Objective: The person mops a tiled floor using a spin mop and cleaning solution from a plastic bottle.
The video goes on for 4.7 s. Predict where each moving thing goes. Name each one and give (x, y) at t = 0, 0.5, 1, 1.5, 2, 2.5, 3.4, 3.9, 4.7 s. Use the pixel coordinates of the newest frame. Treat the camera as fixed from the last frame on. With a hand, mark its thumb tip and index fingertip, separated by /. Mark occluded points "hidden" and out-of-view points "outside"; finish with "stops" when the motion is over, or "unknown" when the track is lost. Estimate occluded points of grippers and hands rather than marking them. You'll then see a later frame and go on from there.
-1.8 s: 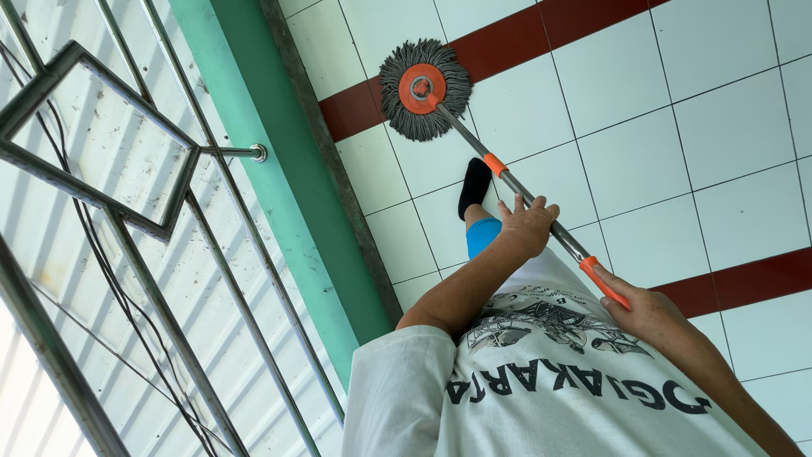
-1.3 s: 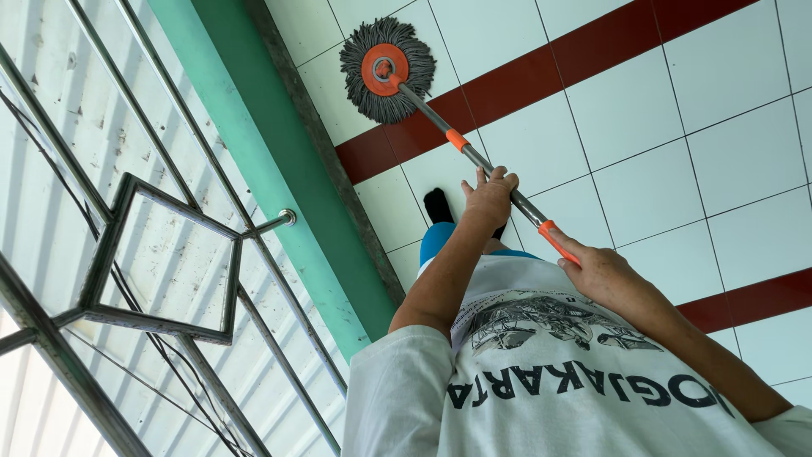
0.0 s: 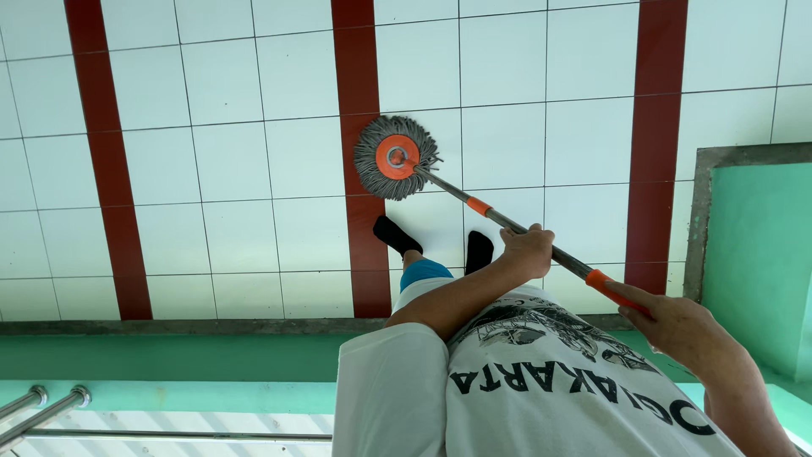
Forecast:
spin mop with orange and steel handle: (478, 206) (501, 158) (390, 63) (345, 79) outside outside (260, 155) (229, 42) outside
left hand: (537, 258)/(540, 249) (538, 234)/(545, 215) (404, 187)/(407, 172) (314, 216)/(316, 207) (323, 67)/(321, 70) outside (249, 269)/(244, 260) (220, 173)/(217, 172) (281, 16)/(278, 22)
right hand: (620, 312)/(605, 280) (582, 288)/(584, 262) (409, 188)/(418, 167) (325, 171)/(348, 153) (336, 38)/(353, 15) outside (242, 205)/(273, 183) (233, 103)/(259, 80) (269, 9)/outside

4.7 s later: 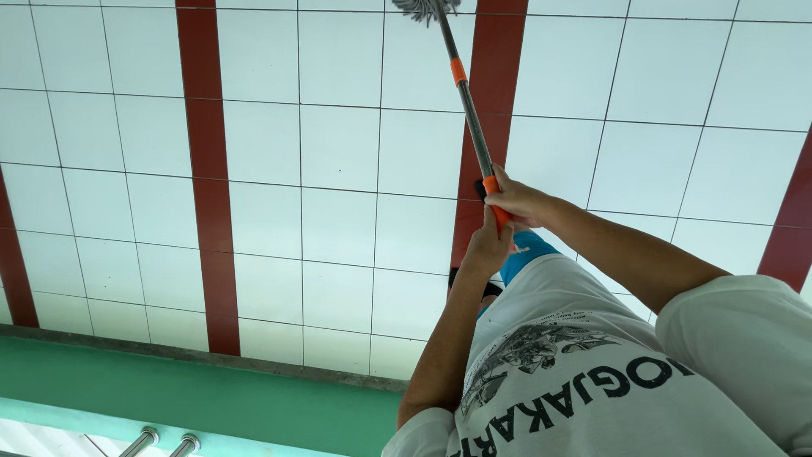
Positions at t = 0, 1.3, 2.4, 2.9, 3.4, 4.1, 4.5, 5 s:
spin mop with orange and steel handle: (458, 71) (391, 169) (646, 202) (655, 45) (577, 220) (725, 96) outside outside
left hand: (509, 225)/(489, 208) (497, 259)/(492, 239) (495, 215)/(491, 201) (433, 194)/(434, 180) (394, 198)/(396, 188) (484, 121)/(488, 115) (608, 38)/(613, 32) (626, 37)/(672, 9)
right hand: (488, 203)/(494, 167) (522, 219)/(510, 190) (678, 286)/(680, 263) (635, 196)/(644, 177) (551, 365)/(570, 352) (629, 222)/(650, 215) (778, 57)/outside (656, 107)/(664, 66)

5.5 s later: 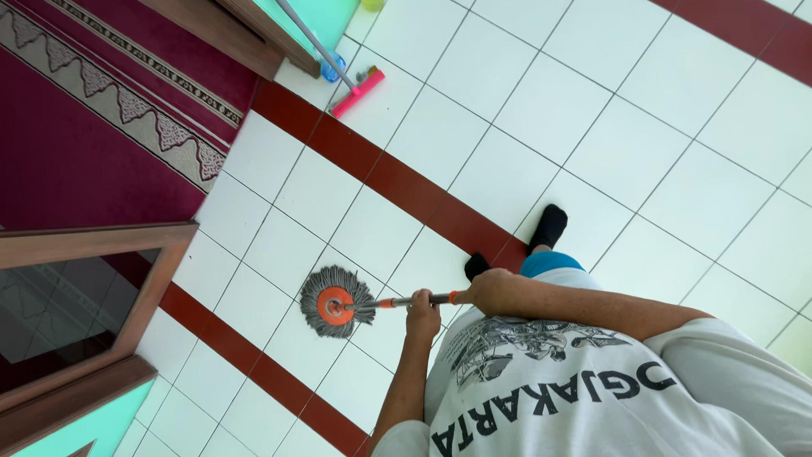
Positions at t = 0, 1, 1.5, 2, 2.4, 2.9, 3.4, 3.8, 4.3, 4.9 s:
spin mop with orange and steel handle: (387, 303) (606, 121) (545, 5) outside outside outside outside outside outside outside
left hand: (439, 302)/(432, 295) (644, 193)/(660, 176) (584, 91)/(595, 64) outside outside outside outside outside outside outside
right hand: (492, 303)/(453, 297) (721, 257)/(717, 225) (636, 106)/(631, 90) outside outside outside outside outside outside outside

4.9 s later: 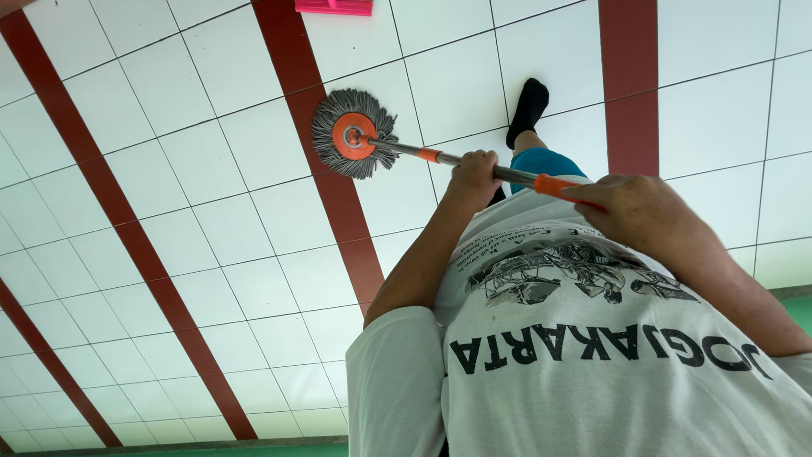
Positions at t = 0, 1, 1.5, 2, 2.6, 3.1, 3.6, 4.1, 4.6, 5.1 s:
spin mop with orange and steel handle: (429, 155) (441, 179) (435, 221) (696, 92) (605, 195) (484, 332) (599, 275) (646, 251) (516, 344) (586, 324)
left hand: (503, 178)/(494, 169) (523, 199)/(512, 195) (504, 212)/(494, 208) (790, 141)/(783, 134) (698, 215)/(688, 207) (534, 307)/(525, 302) (682, 285)/(669, 279) (720, 275)/(713, 268) (576, 326)/(564, 319) (648, 297)/(636, 291)
right hand: (583, 208)/(562, 189) (613, 241)/(597, 220) (584, 228)/(571, 219) outside outside (619, 355)/(612, 341) outside outside (686, 402)/(670, 379) (794, 362)/(809, 360)

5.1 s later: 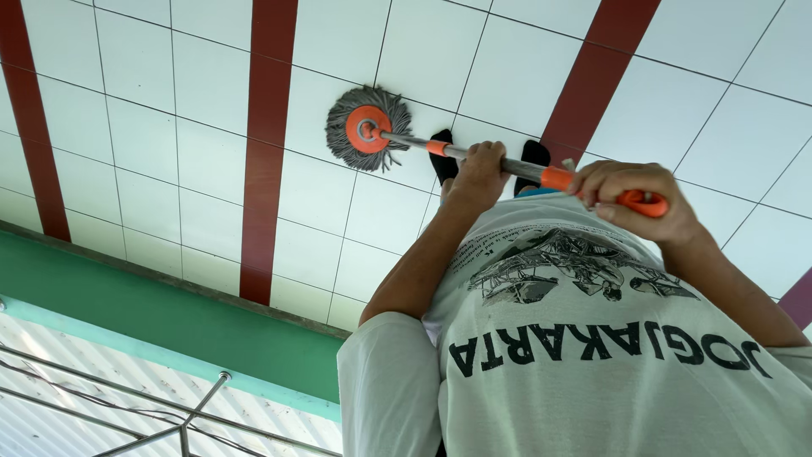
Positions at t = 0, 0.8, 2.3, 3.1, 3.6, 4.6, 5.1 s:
spin mop with orange and steel handle: (436, 149) (586, 131) (471, 233) (437, 309) (515, 192) (514, 384) (626, 208)
left hand: (510, 171)/(503, 160) (661, 191)/(658, 176) (558, 249)/(545, 241) (492, 266)/(483, 262) (608, 189)/(593, 185) (548, 323)/(540, 324) (737, 156)/(719, 150)
right hand: (597, 213)/(611, 215) (766, 295)/(772, 304) (600, 382)/(604, 389) (547, 300)/(555, 304) (726, 99)/(723, 116) (601, 364)/(608, 357) outside

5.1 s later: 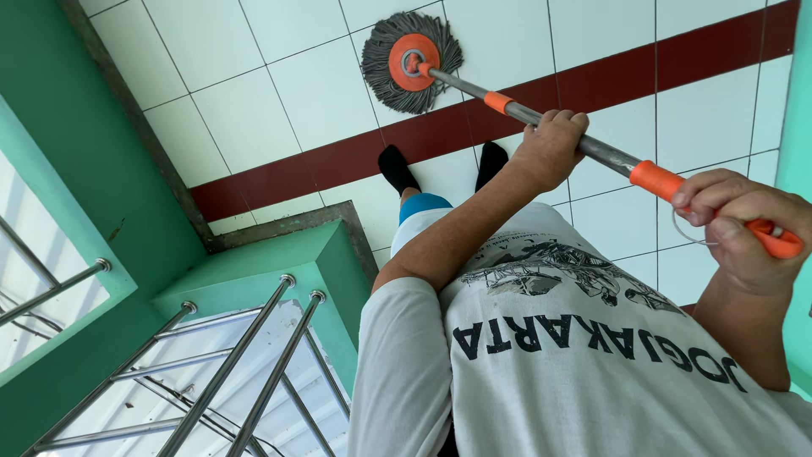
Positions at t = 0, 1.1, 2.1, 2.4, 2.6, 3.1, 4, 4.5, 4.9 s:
spin mop with orange and steel handle: (497, 102) (373, 224) (533, 206) (449, 226) (449, 238) (727, 236) (545, 341) (611, 358) (716, 338)
left hand: (580, 153)/(577, 138) (430, 240)/(427, 229) (582, 265)/(578, 254) (494, 259)/(494, 243) (489, 262)/(486, 247) (749, 294)/(753, 281) (570, 352)/(566, 340) (628, 376)/(628, 364) (694, 373)/(693, 366)
right hand: (713, 221)/(717, 233) (495, 298)/(505, 300) (624, 392)/(641, 403) (576, 341)/(590, 345) (573, 320)/(582, 322) outside (670, 443)/(685, 450) outside outside

